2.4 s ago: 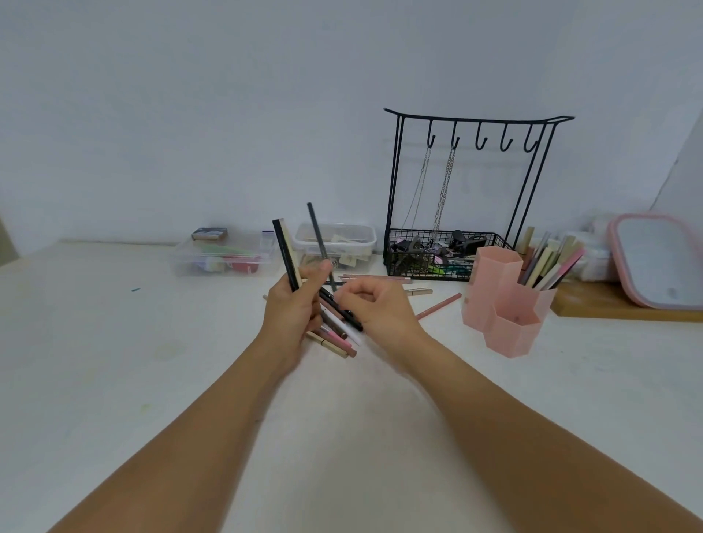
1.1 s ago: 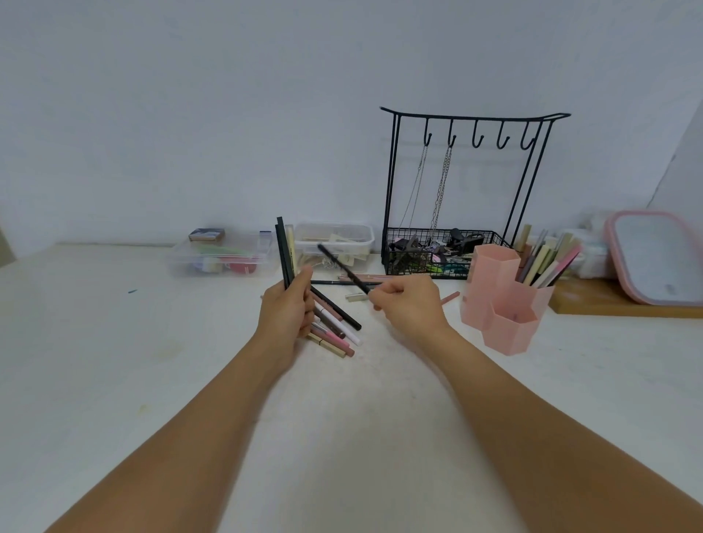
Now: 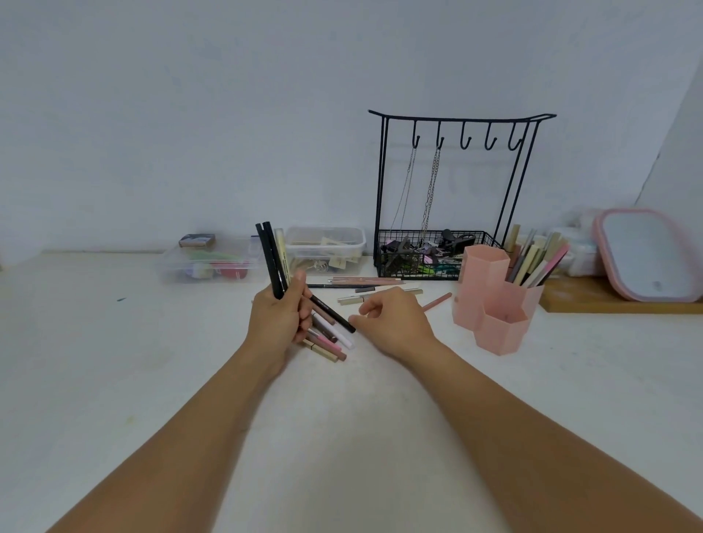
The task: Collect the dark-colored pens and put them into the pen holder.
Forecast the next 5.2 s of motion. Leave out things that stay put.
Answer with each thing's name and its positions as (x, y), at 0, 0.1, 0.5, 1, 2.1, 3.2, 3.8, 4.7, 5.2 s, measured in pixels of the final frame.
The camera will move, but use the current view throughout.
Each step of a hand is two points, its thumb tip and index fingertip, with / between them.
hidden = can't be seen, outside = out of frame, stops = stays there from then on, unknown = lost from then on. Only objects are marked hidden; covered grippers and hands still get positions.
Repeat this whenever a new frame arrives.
bunch of assorted pens: (277, 270) (275, 270) (268, 272) (272, 272) (268, 270) (268, 273) (271, 273) (269, 274) (253, 273)
black pen: (331, 312) (330, 311) (333, 307) (308, 257) (273, 261) hidden hidden hidden hidden
white pen with black tip: (332, 329) (332, 329) (332, 329) (332, 329) (332, 329) hidden (279, 262) (261, 262) (251, 262)
dark brown pen: (322, 327) (322, 327) (322, 327) (322, 327) (322, 327) (322, 327) (316, 315) (286, 274) (260, 261)
dusty pink pen: (322, 313) (322, 313) (322, 313) (322, 313) (322, 313) (322, 313) hidden hidden (306, 318)
left hand: (304, 270)/(308, 295) (303, 272)/(309, 294) (300, 275)/(286, 302) (320, 269)/(309, 288) (300, 267)/(292, 299) (290, 269)/(293, 299) (303, 271)/(289, 300) (310, 277)/(298, 298) (279, 266)/(275, 294)
right hand: (353, 316)/(359, 318) (356, 318)/(356, 323) (353, 328)/(354, 332) (319, 307)/(317, 312) (352, 336)/(358, 339) (329, 318)/(334, 321) (337, 327)/(337, 331) (318, 309)/(313, 312) (320, 322)/(324, 321)

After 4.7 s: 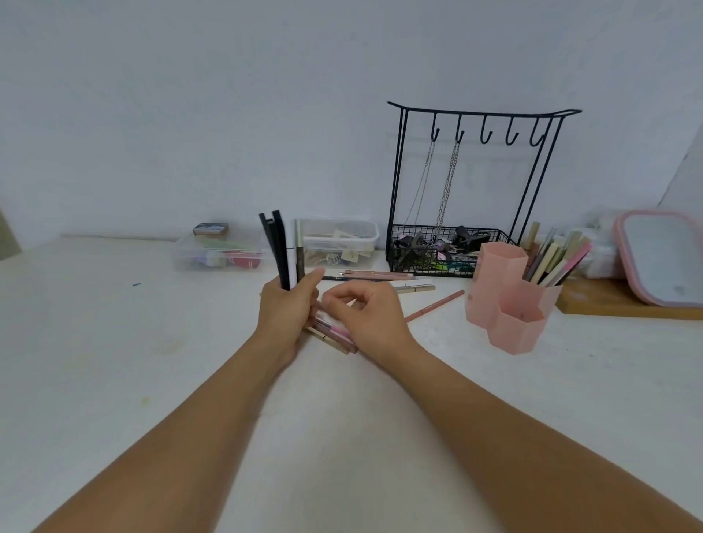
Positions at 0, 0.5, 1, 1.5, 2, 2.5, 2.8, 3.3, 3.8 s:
bunch of assorted pens: (283, 264) (268, 262) (266, 262) (270, 269) (233, 266) (261, 265) (270, 267) (282, 265) (251, 267)
white pen with black tip: (276, 251) (266, 251) (260, 251) (257, 264) (226, 252) (256, 252) (264, 253) (276, 255) (243, 254)
dark brown pen: (300, 264) (274, 251) (273, 253) hidden hidden hidden hidden hidden hidden
dusty pink pen: hidden (318, 309) (324, 251) (302, 261) (237, 248) (272, 252) (281, 254) hidden hidden
slim white pen: hidden (318, 316) (318, 316) (322, 306) (325, 296) (328, 286) (319, 263) (300, 278) (263, 260)
pen with bright pink cap: (335, 331) (335, 331) (335, 331) (335, 331) (335, 331) (335, 331) (335, 331) (329, 326) (323, 321)
left hand: (324, 268)/(312, 288) (293, 256)/(288, 284) (299, 255)/(314, 280) (301, 257)/(322, 261) (269, 251)/(269, 272) (297, 258)/(291, 280) (319, 261)/(306, 272) (321, 271)/(315, 288) (285, 256)/(282, 270)
right hand: (332, 301)/(327, 303) (332, 314)/(336, 313) (344, 288)/(341, 287) (326, 302)/(322, 302) (317, 309)/(326, 332) (353, 300)/(352, 293) (325, 292)/(332, 285) (308, 310)/(323, 304) (342, 325)/(344, 324)

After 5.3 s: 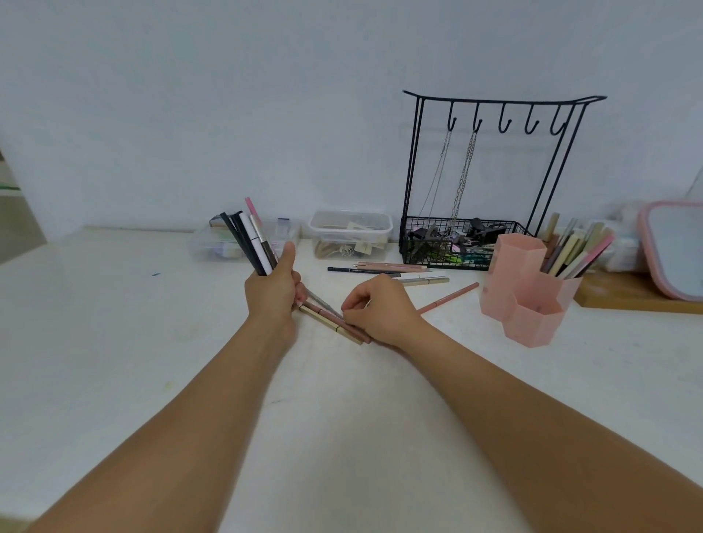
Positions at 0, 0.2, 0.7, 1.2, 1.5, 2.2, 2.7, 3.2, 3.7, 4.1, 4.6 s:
bunch of assorted pens: (259, 257) (261, 257) (286, 260) (352, 268) (344, 274) (338, 275) (354, 279) (357, 278) (298, 269) (311, 270) (335, 276)
white pen with black tip: (257, 244) (259, 244) (282, 245) (353, 256) (339, 261) (335, 262) (351, 266) (355, 265) (290, 255) (308, 256) (330, 263)
pen with bright pink cap: (258, 225) (262, 226) (288, 226) (361, 228) (345, 240) (351, 241) (372, 245) (368, 242) (304, 230) (312, 233) (337, 236)
gray pen: (323, 303) (323, 291) (357, 246) (370, 258) (355, 273) hidden hidden hidden hidden hidden hidden
coral pen: (448, 298) (448, 298) (448, 298) (448, 298) (448, 298) (442, 316) (432, 287) (390, 270) (305, 246) (328, 245) hidden
reddish brown pen: (336, 321) (336, 321) (336, 321) (336, 321) (336, 321) (336, 321) (336, 321) (336, 321) (351, 325) (389, 266) (357, 294)
left hand: (295, 243)/(285, 266) (297, 244)/(288, 265) (335, 245)/(315, 270) (399, 272)/(383, 292) (375, 270)/(373, 294) (373, 272)/(357, 301) (392, 276)/(385, 301) (397, 297)/(379, 301) (333, 269)/(324, 281) (364, 267)/(341, 282) (373, 289)/(361, 298)
right hand: (351, 314)/(343, 316) (342, 307)/(345, 312) (365, 283)/(361, 291) (382, 321)/(381, 326) (440, 297)/(429, 284) (436, 308)/(428, 312) (414, 257)/(409, 255) (400, 269)/(392, 268) (368, 327)/(365, 326) (401, 301)/(394, 306) (364, 326)/(367, 301)

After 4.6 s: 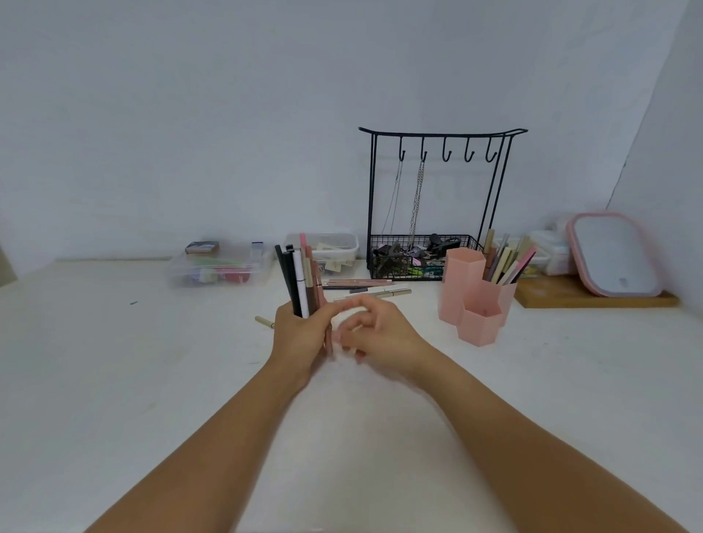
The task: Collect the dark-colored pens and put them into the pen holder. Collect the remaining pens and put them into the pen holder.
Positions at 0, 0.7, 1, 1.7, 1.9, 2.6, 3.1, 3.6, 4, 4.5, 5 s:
bunch of assorted pens: (305, 295) (379, 306) (415, 306) (482, 312) (479, 324) (488, 214) (443, 230) (456, 268) (454, 255) stops
pink hexagonal pen holder: (476, 297) (476, 297) (476, 297) (474, 299) (467, 312) (468, 323) (468, 324) (466, 326) (461, 326) (463, 303) (465, 296)
white pen with black tip: (301, 284) (383, 306) (420, 306) hidden hidden hidden hidden hidden hidden hidden hidden
pinkish brown pen: (364, 283) (364, 283) (364, 283) (364, 283) (364, 283) (364, 283) (364, 283) (364, 283) (364, 283) (355, 286) (347, 288)
white patterned pen: (375, 294) (375, 294) (375, 294) (375, 294) (375, 294) (375, 294) (375, 294) (375, 294) (375, 294) (362, 297) (351, 299)
left hand: (341, 304)/(330, 313) (384, 345)/(391, 333) (397, 353)/(382, 321) (398, 352)/(390, 337) (415, 331)/(402, 302) (440, 320)/(439, 295) (441, 320)/(439, 297) (442, 320)/(439, 297) (440, 321)/(437, 301) (409, 307)/(407, 299) (286, 305)/(291, 296)
right hand: (333, 338)/(335, 316) (351, 299)/(353, 305) (390, 305)/(395, 317) (472, 324)/(477, 321) (478, 343)/(482, 341) (458, 202)/(464, 213) (422, 245)/(431, 252) (422, 271)/(445, 260) (462, 270)/(469, 239) (443, 311)/(441, 312) (369, 297)/(363, 281)

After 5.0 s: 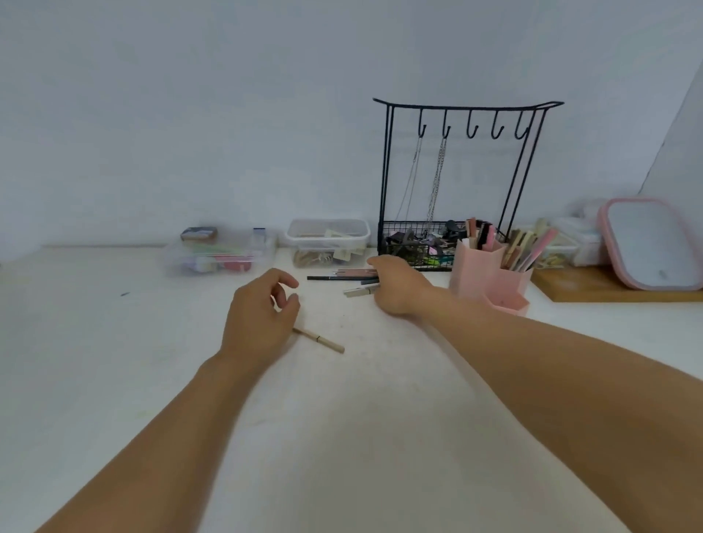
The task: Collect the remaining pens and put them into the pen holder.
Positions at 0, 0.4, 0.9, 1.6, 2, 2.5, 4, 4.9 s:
pinkish brown pen: (357, 280) (349, 281) (350, 309) (365, 312) (367, 309) (307, 260) (306, 276) (283, 261)
white pen with gray cap: hidden hidden (356, 318) (389, 330) (389, 330) hidden (353, 253) (289, 265)
slim black pen: (341, 278) (333, 286) (339, 317) (330, 318) (366, 328) stops
beige pen with silver bands: (362, 292) (354, 296) (351, 330) (377, 343) stops
white patterned pen: (362, 292) (351, 293) (343, 324) (377, 336) stops
left hand: (291, 299)/(296, 289) (316, 318)/(323, 314) (336, 326)/(329, 314) (319, 310)/(298, 287) (313, 303)/(305, 285) (320, 267)/(338, 273) (318, 276)/(341, 286) (297, 271)/(302, 288)
right hand: (381, 289)/(373, 272) (367, 295)/(365, 280) (359, 318)/(365, 311) (398, 317)/(395, 318) (404, 316)/(402, 322) (344, 297)/(342, 304) (387, 298)/(383, 294) (398, 310)/(396, 307)

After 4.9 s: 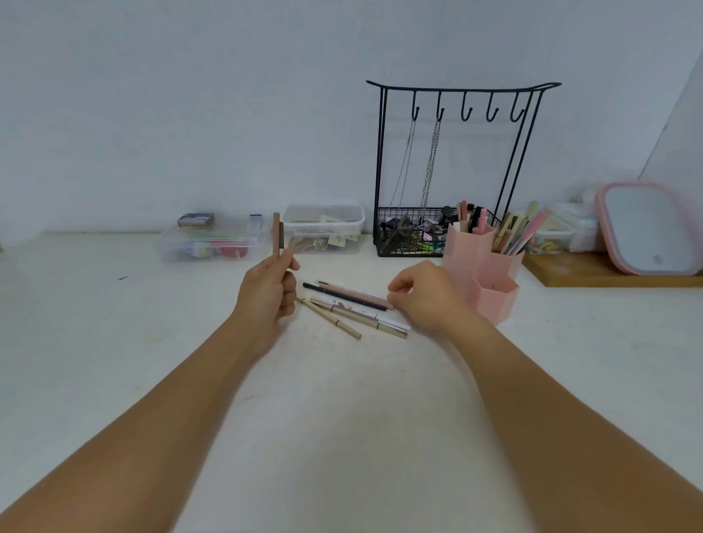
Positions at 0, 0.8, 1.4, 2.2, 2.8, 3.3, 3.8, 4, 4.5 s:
pinkish brown pen: (276, 244) (274, 248) (280, 245) (292, 258) (271, 246) (277, 252) (276, 257) stops
white pen with gray cap: (281, 247) (279, 250) (288, 247) (301, 257) (282, 248) (288, 255) stops
translucent lilac pen: (368, 311) (323, 242) (279, 269) (298, 265) (275, 242) (284, 259) (287, 268) stops
peach pen: (355, 295) (355, 295) (353, 296) (351, 297) (321, 256) (294, 274) (292, 255) (299, 258) (294, 253)
left hand: (290, 254)/(294, 270) (312, 249)/(297, 267) (300, 247)/(296, 284) (317, 263)/(304, 300) (303, 244)/(305, 274) (317, 255)/(319, 286) (315, 257)/(308, 290) (319, 267)/(319, 280) (315, 264)/(317, 272)
right hand: (391, 294)/(389, 291) (350, 287)/(346, 290) (315, 313)/(312, 318) (379, 304)/(379, 308) (332, 287)/(329, 294) (316, 303)/(315, 306) (366, 299)/(365, 302) (367, 302)/(367, 304) (383, 309)/(378, 314)

